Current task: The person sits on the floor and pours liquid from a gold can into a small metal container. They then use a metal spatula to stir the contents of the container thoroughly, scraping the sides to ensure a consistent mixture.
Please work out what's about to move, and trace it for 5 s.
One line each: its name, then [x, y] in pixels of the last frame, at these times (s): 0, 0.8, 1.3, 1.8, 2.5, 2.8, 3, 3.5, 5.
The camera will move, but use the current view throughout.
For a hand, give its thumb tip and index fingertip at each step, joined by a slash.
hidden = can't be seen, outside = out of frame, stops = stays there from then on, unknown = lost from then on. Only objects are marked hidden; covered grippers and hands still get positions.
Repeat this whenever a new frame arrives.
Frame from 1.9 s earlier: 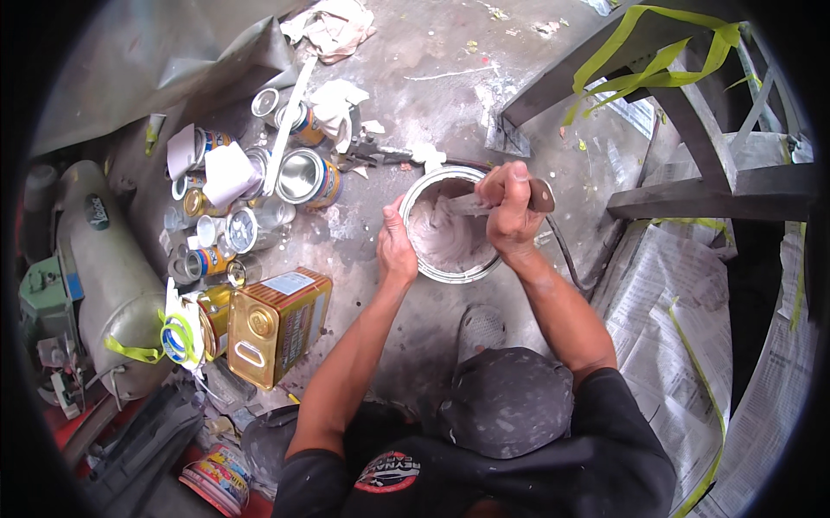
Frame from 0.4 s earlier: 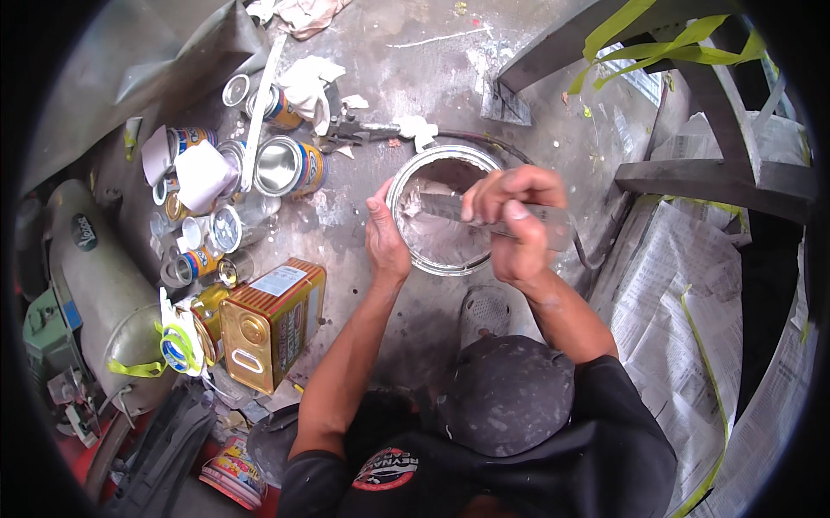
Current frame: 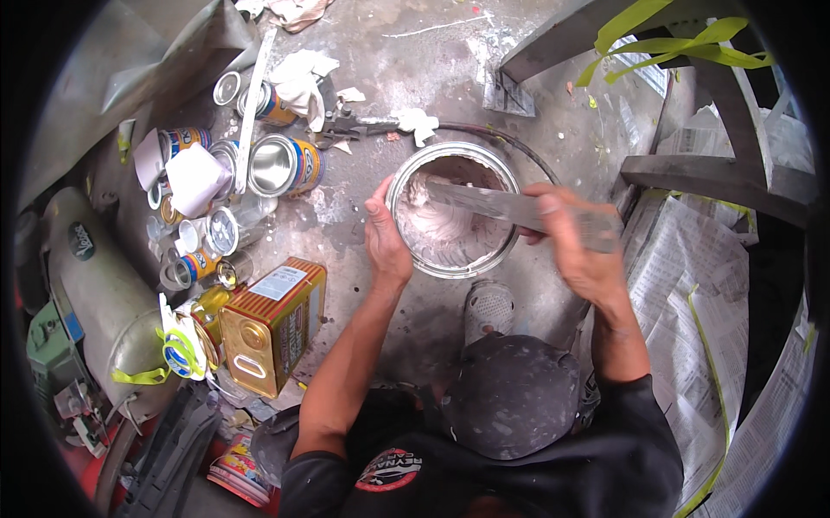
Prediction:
long flat metal spatula: [519, 210] [511, 214] [482, 215] [467, 182] [513, 166] [517, 207] [516, 202] [498, 238] [433, 236]
left hand: [364, 201]/[394, 175] [369, 193]/[395, 173] [374, 192]/[398, 170] [375, 191]/[401, 166] [381, 188]/[405, 166] [382, 183]/[400, 171] [372, 196]/[390, 191] [372, 275]/[401, 272] [341, 251]/[372, 233]
right hand: [541, 201]/[524, 197] [526, 208]/[524, 203] [478, 216]/[499, 219] [415, 163]/[433, 194] [486, 137]/[491, 175] [502, 169]/[504, 207] [525, 153]/[515, 191] [479, 187]/[473, 236] [420, 222]/[435, 248]

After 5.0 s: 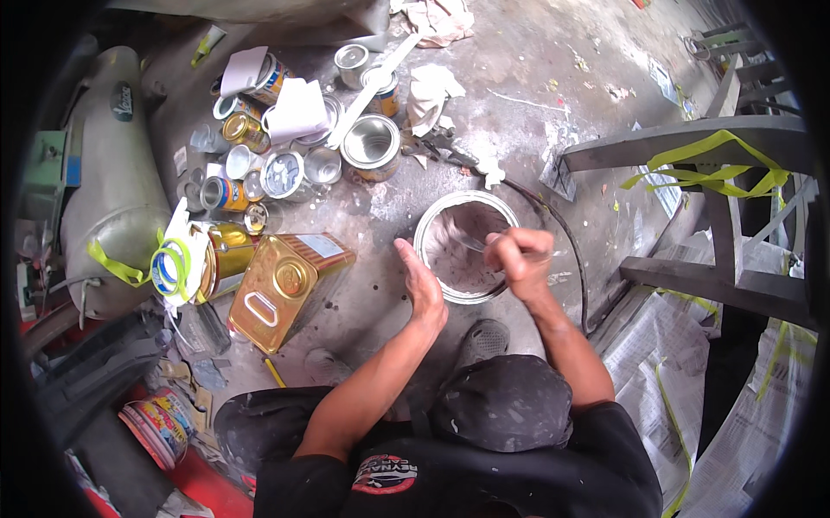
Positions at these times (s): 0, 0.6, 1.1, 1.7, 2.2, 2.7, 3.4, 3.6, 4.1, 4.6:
long flat metal spatula: [499, 253] [511, 255] [494, 238] [497, 251] [504, 243] [488, 238] [520, 229] [522, 207] [527, 224] [503, 277]
right hand: [494, 238]/[497, 263] [498, 238]/[501, 263] [482, 232]/[489, 255] [491, 238]/[492, 259] [486, 231]/[489, 257] [474, 228]/[479, 252] [510, 208]/[505, 236] [494, 189]/[492, 219] [509, 208]/[511, 237] [502, 297]/[497, 281]

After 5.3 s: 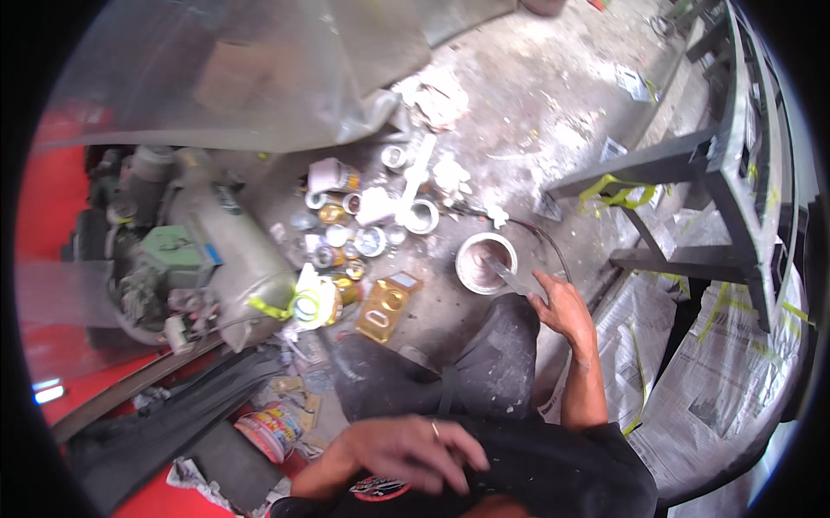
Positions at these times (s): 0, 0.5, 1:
right hand: [535, 296]/[538, 273] [552, 398]/[559, 356] [474, 402]/[472, 377]

